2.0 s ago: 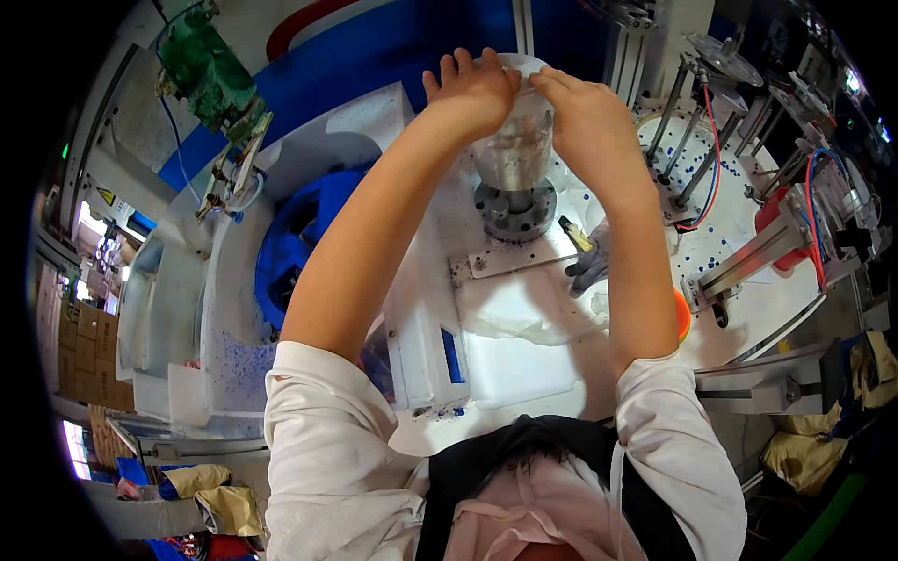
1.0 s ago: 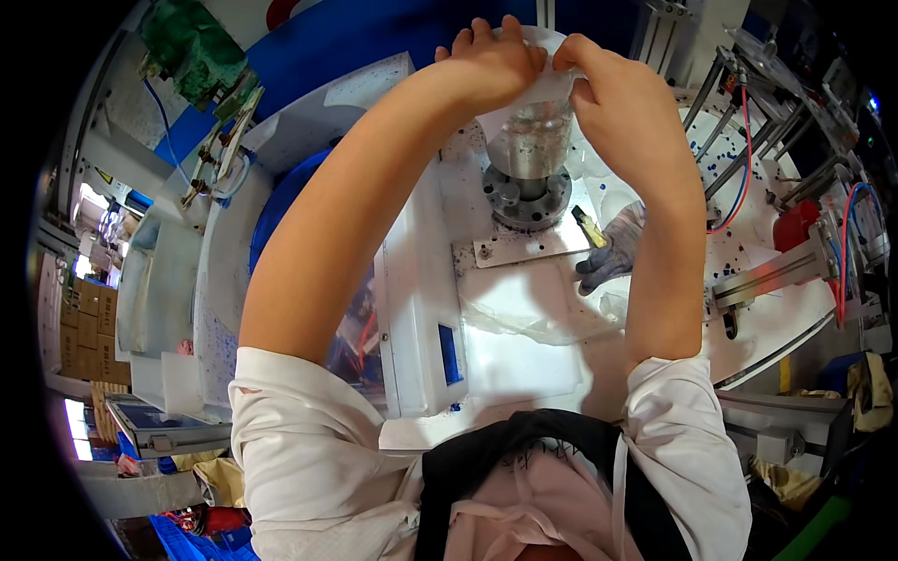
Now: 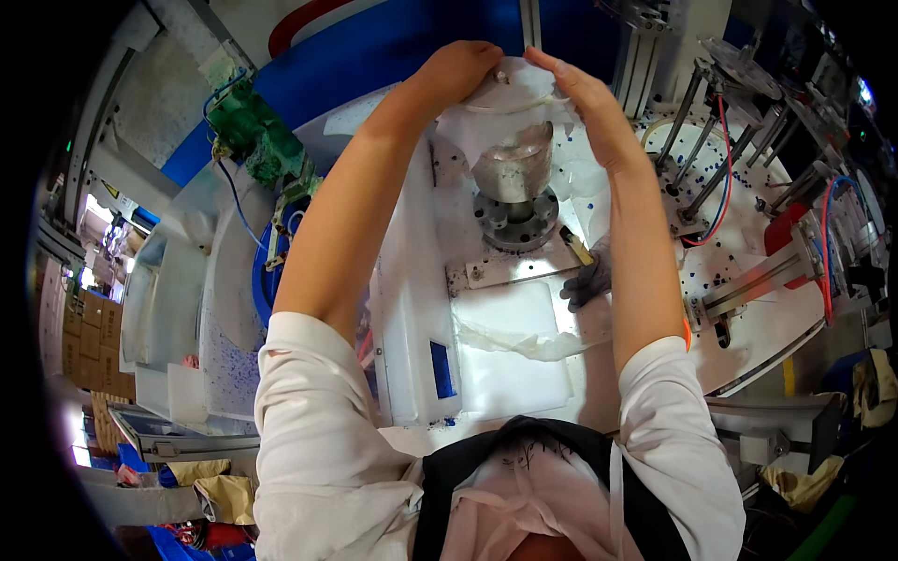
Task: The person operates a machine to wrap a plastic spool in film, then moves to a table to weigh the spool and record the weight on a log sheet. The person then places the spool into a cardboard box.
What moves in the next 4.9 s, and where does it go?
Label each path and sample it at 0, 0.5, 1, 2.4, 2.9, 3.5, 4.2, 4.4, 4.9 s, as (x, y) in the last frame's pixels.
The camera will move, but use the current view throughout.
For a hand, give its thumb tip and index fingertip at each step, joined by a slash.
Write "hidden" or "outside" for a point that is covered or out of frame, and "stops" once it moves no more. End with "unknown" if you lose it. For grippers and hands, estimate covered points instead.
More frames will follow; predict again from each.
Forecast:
orange and blue tape dispenser: (686, 331) (686, 331) (653, 339) (545, 407) (591, 283) (594, 309) stops
clear tape strip: hidden hidden hidden hidden hidden (526, 335) (518, 136) (523, 134) (515, 136)
left hand: (499, 52)/(503, 60) (499, 84)/(499, 40) (533, 282)/(577, 212) (454, 343)/(461, 331) (534, 493)/(577, 495) (487, 266)/(494, 245) (451, 125)/(448, 125) stops
right hand: (560, 70)/(534, 54) (517, 119)/(537, 64) (603, 348)/(646, 320) (538, 456)/(571, 394) (581, 344)/(621, 317) (548, 401)/(554, 298) (583, 133)/(586, 137) (584, 116)/(588, 115) (565, 93)/(565, 93)

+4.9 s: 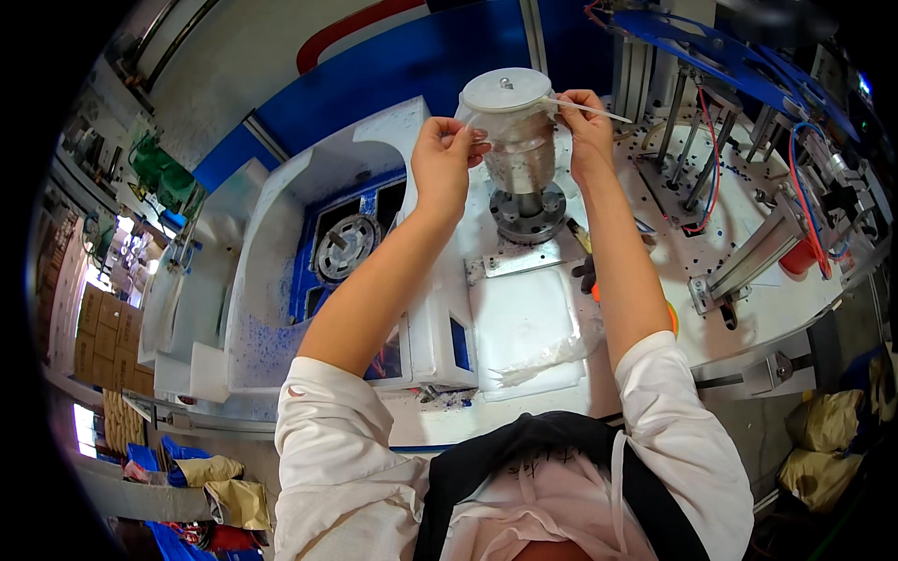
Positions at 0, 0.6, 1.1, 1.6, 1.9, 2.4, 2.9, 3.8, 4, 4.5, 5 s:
orange and blue tape dispenser: (598, 292) (598, 292) (598, 292) (598, 292) (598, 292) (598, 292) (627, 310) (556, 363) (571, 355) (622, 284) (631, 302)
left hand: (468, 128)/(463, 129) (474, 143)/(458, 130) (464, 136)/(457, 127) (468, 126)/(473, 129) (475, 123)/(470, 123) (496, 131)/(475, 101) (466, 171)/(436, 119) (539, 307)/(543, 300) (435, 230)/(444, 221) (539, 404)/(568, 405) (472, 235)/(473, 219)
right hand: (560, 97)/(560, 98) (569, 104)/(566, 101) (559, 95)/(555, 100) (552, 89)/(550, 90) (543, 95)/(552, 88) (511, 119)/(542, 92) (594, 336)/(636, 303) (549, 412)/(578, 376) (566, 403)/(600, 357) (610, 328)/(641, 309) (554, 377)/(553, 271)

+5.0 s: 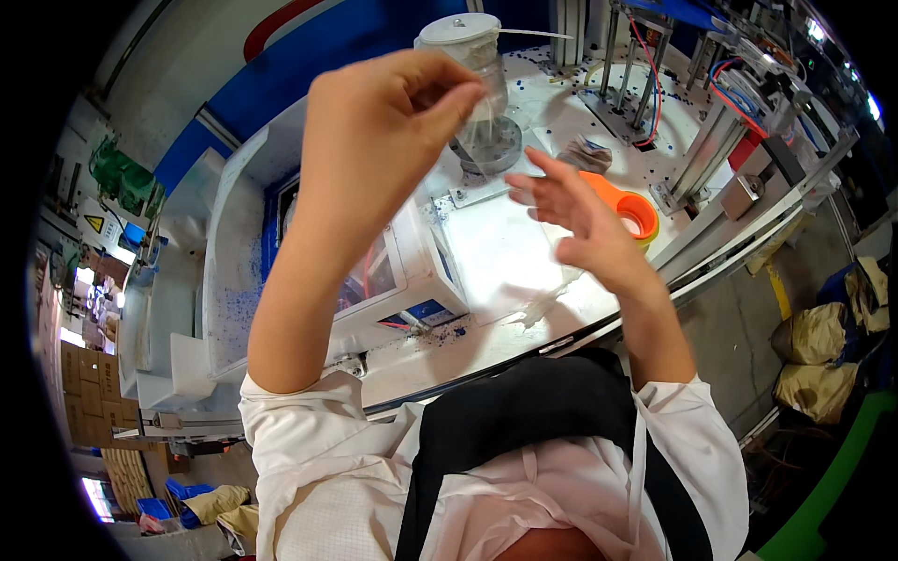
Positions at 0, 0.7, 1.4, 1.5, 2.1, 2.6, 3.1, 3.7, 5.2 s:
clear tape strip: (484, 147) outside (451, 21) (453, 25) (423, 39) (435, 57) (480, 61) hidden hidden
crumpled clear plastic film: (550, 299) (550, 299) (550, 299) (550, 299) (550, 299) (550, 299) (550, 299) (550, 299) (557, 278)
left hand: (472, 91)/(469, 85) (367, 3)/outside (399, 42)/(396, 39) (398, 41)/(398, 41) (389, 50)/(389, 53) (400, 65)/(398, 68) (482, 74)/(446, 62) (510, 344)/(543, 282) (531, 292)/(528, 283)
right hand: (561, 231)/(536, 154) outside outside (521, 3)/(511, 3) (514, 16)/(510, 18) (522, 35)/(519, 31) (488, 67)/(513, 39) (590, 136)/(611, 118) (557, 95)/(560, 88)

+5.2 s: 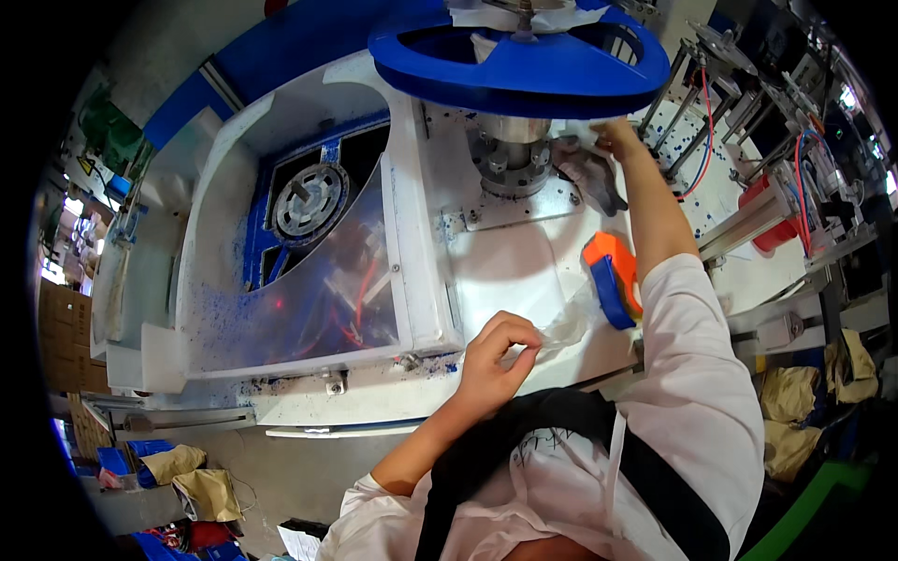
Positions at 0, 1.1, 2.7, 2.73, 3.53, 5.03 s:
crumpled clear plastic film: (558, 331) (588, 329) (400, 408) (399, 409) (399, 427) (342, 558)
grey work glove: (589, 175) (589, 175) (603, 178) (596, 181) (591, 174) (372, 537)
left hand: (533, 350)/(532, 343) (540, 358)/(529, 330) (313, 384)/(304, 370) (315, 384)/(306, 369) (319, 404)/(308, 386) outside
right hand: (592, 120)/(597, 112) (657, 268)/(663, 252) (598, 147)/(604, 133) (581, 168)/(589, 146) (587, 119)/(621, 105) (376, 555)/(364, 549)

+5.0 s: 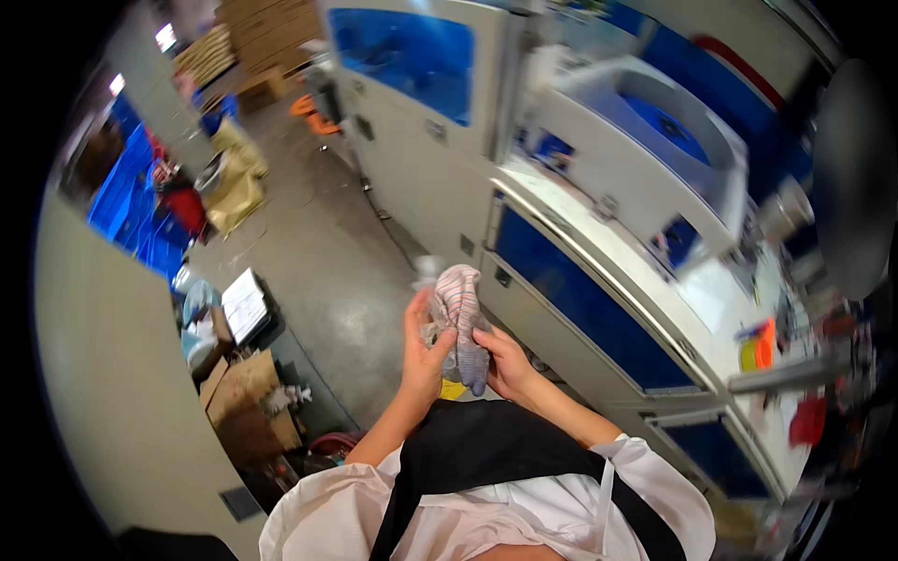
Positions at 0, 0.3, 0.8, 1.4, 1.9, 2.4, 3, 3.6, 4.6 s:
crumpled clear plastic film: (429, 302) (283, 316) (244, 258) (210, 213) (208, 178) hidden hidden hidden hidden
grey work glove: (462, 323) (310, 284) (227, 234) (233, 140) (244, 143) (241, 125) (241, 82) (278, 51) (278, 41)
left hand: (452, 328)/(437, 298) (263, 308)/(260, 306) (249, 255)/(241, 249) (205, 211)/(208, 211) (205, 178)/(207, 180) (217, 199)/(219, 208) (234, 109)/(243, 111) (283, 60)/(288, 60) (282, 55)/(284, 54)
right hand: (475, 329)/(459, 318) (347, 277)/(337, 276) (257, 236)/(247, 244) (249, 137)/(245, 143) (257, 140)/(255, 146) (252, 122)/(251, 128) (249, 94)/(251, 92) (277, 60)/(284, 61) (280, 47)/(282, 47)

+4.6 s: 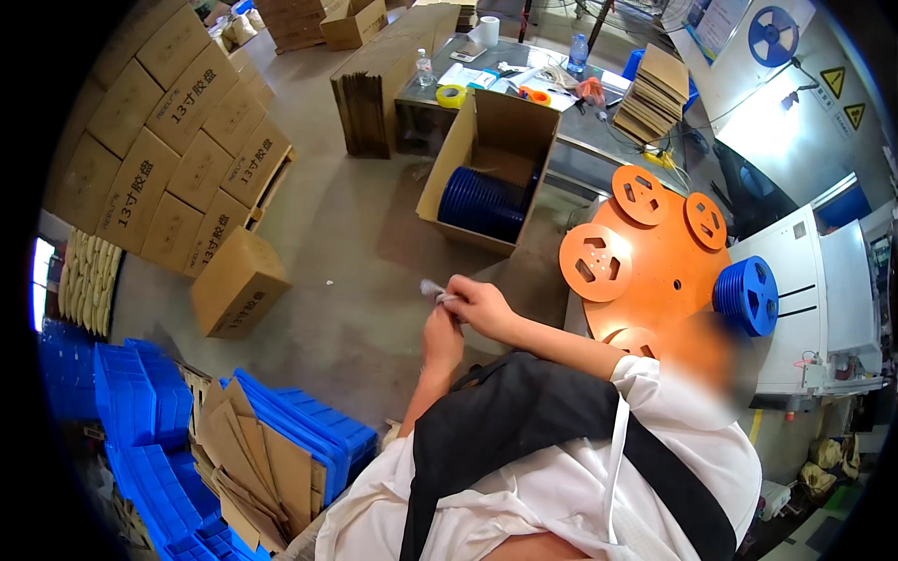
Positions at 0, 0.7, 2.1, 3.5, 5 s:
grey work glove: (441, 295) (438, 311) (471, 320) (344, 262) (283, 147)
blue plastic spool: (759, 295) (759, 295) (758, 291) (326, 177) (295, 117)
left hand: (455, 313)/(450, 301) (434, 294)/(445, 291) (490, 329)/(487, 320) (355, 213)/(368, 217) (292, 134)/(295, 142)
right hand: (447, 302)/(452, 298) (443, 337)/(444, 334) (724, 302)/(741, 298) (336, 192)/(330, 182) (434, 92)/(438, 98)

